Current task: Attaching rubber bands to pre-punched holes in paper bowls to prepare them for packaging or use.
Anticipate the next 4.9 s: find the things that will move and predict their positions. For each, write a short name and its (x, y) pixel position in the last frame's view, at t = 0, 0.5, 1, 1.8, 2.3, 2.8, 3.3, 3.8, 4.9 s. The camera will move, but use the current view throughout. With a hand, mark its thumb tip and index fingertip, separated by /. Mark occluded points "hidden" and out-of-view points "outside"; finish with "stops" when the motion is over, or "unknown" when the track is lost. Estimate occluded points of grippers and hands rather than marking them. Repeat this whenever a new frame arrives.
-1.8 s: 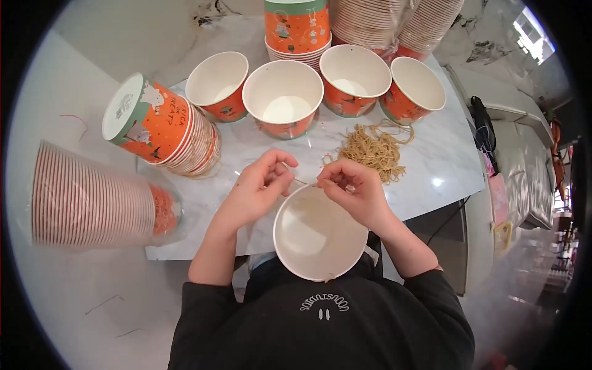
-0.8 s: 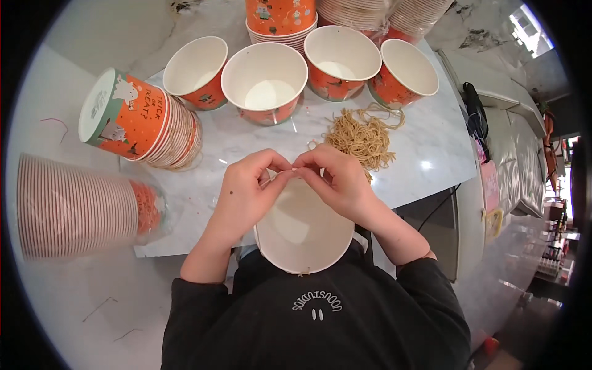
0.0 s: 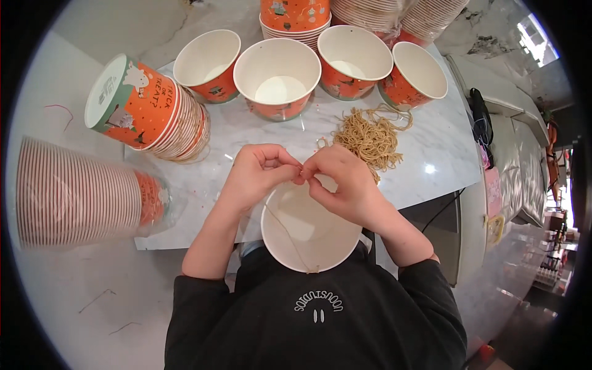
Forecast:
left hand: (295, 170)/(297, 169) (292, 169)/(294, 169) (294, 169)/(293, 174) (293, 172)/(297, 170) (291, 185)/(298, 175) (299, 167)/(302, 159) (298, 168)/(300, 158) (297, 168)/(293, 160) (290, 170)/(289, 168)
right hand: (314, 180)/(313, 174) (302, 185)/(310, 172) (306, 194)/(309, 178) (306, 181)/(306, 174) (309, 198)/(298, 187) (314, 165)/(314, 162) (311, 165)/(312, 163) (313, 167)/(312, 162) (311, 176)/(314, 171)

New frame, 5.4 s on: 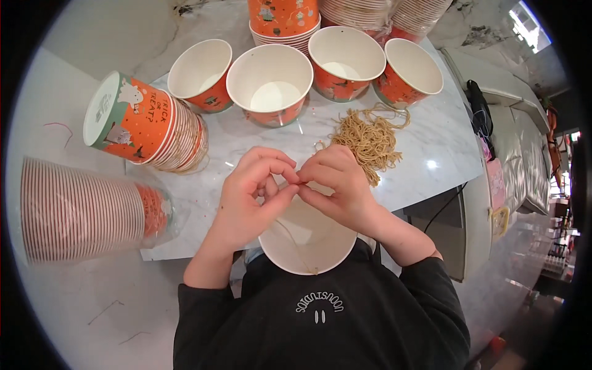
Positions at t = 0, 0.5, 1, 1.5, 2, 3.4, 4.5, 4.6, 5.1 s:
orange Halloween paper bowl: (307, 231) (311, 248) (304, 231) (221, 163) (214, 162) (219, 156) (219, 156) (212, 154) (209, 170)
orange Halloween paper bowl: (270, 84) (270, 84) (270, 84) (270, 84) (270, 84) (270, 84) (270, 84) (270, 84) (278, 95)
tan elastic string: (285, 228) (300, 259) (252, 260) hidden hidden (211, 227) stops
tan elastic string: hidden hidden hidden hidden hidden (319, 197) (325, 164) (326, 164) (320, 161)
left hand: (291, 191)/(288, 186) (296, 223)/(296, 219) (249, 264)/(228, 268) (196, 207)/(171, 177) (241, 204)/(218, 165) (313, 204)/(317, 178) (299, 174)/(290, 163) (285, 179)/(272, 157) (286, 139)/(286, 114)
right hand: (300, 192)/(301, 181) (297, 206)/(298, 196) (322, 193)/(320, 162) (273, 172)/(279, 123) (295, 146)/(287, 130) (325, 199)/(325, 152) (331, 169)/(332, 166) (334, 163)/(336, 163) (326, 168)/(325, 160)

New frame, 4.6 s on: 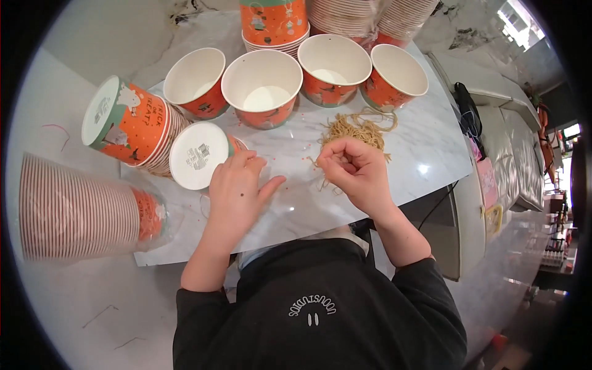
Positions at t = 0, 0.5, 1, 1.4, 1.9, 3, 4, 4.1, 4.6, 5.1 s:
orange Halloween paper bowl: (204, 154) (199, 179) stops
orange Halloween paper bowl: (262, 88) (266, 99) (276, 132) (279, 130) (276, 159) (316, 207) (315, 212) (315, 215) (308, 215) (316, 218)
tan elastic string: (314, 164) (308, 162) (313, 149) (312, 150) (307, 156) (305, 178) (300, 166) stops
left hand: (275, 182)/(262, 160) (275, 143)/(275, 119) (302, 168)/(304, 139) (304, 167)/(308, 140) (299, 159)/(305, 153) (312, 188)/(311, 163) (292, 171)/(298, 176) (291, 171)/(297, 176) (284, 174)/(288, 179) (293, 171)/(300, 168)
right hand: (321, 163)/(323, 163) (314, 169)/(313, 161) (318, 155)/(321, 148) (318, 158)/(320, 151) (313, 162)/(316, 155) (325, 179)/(314, 170) (325, 175)/(307, 157) (319, 175)/(302, 157) (324, 166)/(318, 158) (312, 168)/(311, 162)

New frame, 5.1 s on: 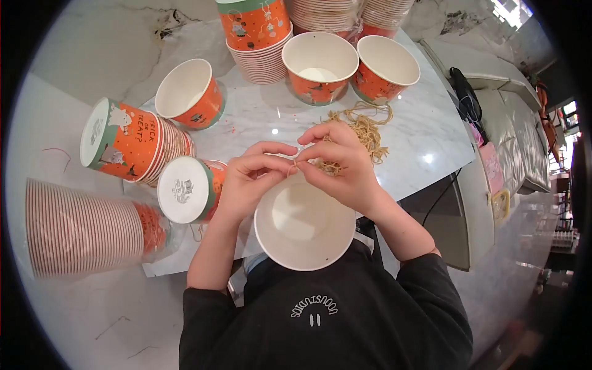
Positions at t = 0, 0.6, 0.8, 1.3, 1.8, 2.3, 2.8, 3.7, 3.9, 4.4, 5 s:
tan elastic string: (294, 165) (294, 172) (300, 174) (290, 176) (291, 179) (293, 168) (291, 172) (295, 173) (292, 176) (284, 179) (299, 159)
left hand: (287, 173)/(293, 171) (290, 175)/(286, 159) (289, 179)/(290, 169) (284, 182)/(281, 179) (281, 171)/(286, 176) (283, 167)/(289, 168) (287, 171)/(289, 172) (287, 171)/(292, 171) (286, 170)/(289, 172) (275, 166)/(275, 168) (272, 173)/(275, 166)
right hand: (304, 169)/(303, 164) (301, 174)/(302, 169) (301, 172)/(303, 169) (298, 179)/(301, 175) (298, 180)/(304, 176) (301, 178)/(299, 175) (298, 176)/(297, 169) (303, 176)/(305, 171) (301, 176)/(303, 171) (298, 186)/(303, 185) (296, 168)/(291, 142)

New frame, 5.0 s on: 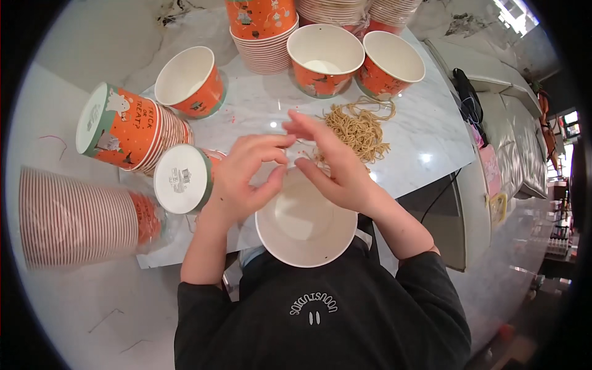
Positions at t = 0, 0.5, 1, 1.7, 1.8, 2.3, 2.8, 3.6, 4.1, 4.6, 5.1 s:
orange Halloween paper bowl: (306, 217) (312, 212) (320, 211) (309, 200) (297, 182) (277, 161) (277, 161) (268, 151) (272, 155) (272, 156) (267, 182)
tan elastic string: (302, 151) (296, 163) (306, 171) (319, 130) (361, 122) (336, 147) (298, 126) (279, 115) (257, 126) (258, 125) (240, 141)
left hand: (273, 164)/(277, 156) (303, 171)/(295, 142) (301, 175)/(300, 166) (288, 159)/(286, 153) (270, 146)/(266, 141) (320, 215)/(338, 188) (293, 192)/(298, 209) (293, 193)/(299, 165) (287, 183)/(293, 146) (291, 182)/(297, 153) (283, 170)/(286, 168)
right hand: (298, 159)/(294, 133) (306, 165)/(295, 151) (314, 171)/(302, 161) (370, 132)/(367, 118) (385, 126)/(375, 116) (367, 169)/(331, 118) (326, 166)/(323, 129) (339, 164)/(342, 157) (310, 160)/(311, 154) (307, 163)/(309, 157) (306, 173)/(303, 164)

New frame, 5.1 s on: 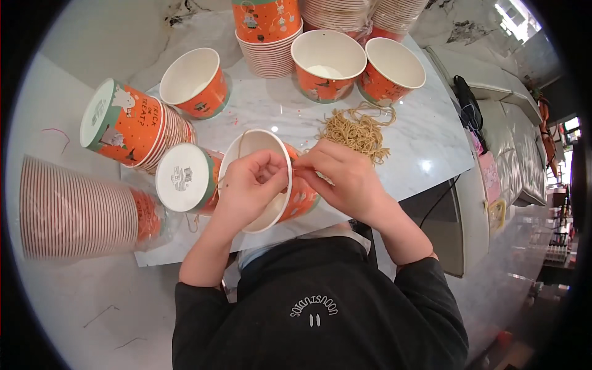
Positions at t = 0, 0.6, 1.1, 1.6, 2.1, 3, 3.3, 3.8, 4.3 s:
orange Halloween paper bowl: (269, 181) (268, 190) (274, 207) (314, 219) (309, 222) (308, 225) (310, 230) (307, 228) (304, 230)
tan elastic string: (243, 142) (300, 167) (299, 164) (288, 167) (289, 231) (284, 232) (285, 238) (284, 233) (282, 234)
left hand: (285, 171)/(287, 170) (291, 176)/(289, 170) (290, 188)/(294, 161) (283, 164)/(280, 163) (279, 175)/(275, 164) (287, 180)/(282, 172) (289, 186)/(292, 178) (285, 175)/(286, 175) (284, 172)/(285, 171)
right hand: (307, 174)/(304, 165) (307, 176)/(305, 163) (310, 174)/(305, 171) (305, 172)/(300, 168) (302, 169)/(302, 165) (299, 176)/(297, 164) (298, 183)/(298, 171) (290, 190)/(299, 180) (292, 188)/(298, 181)

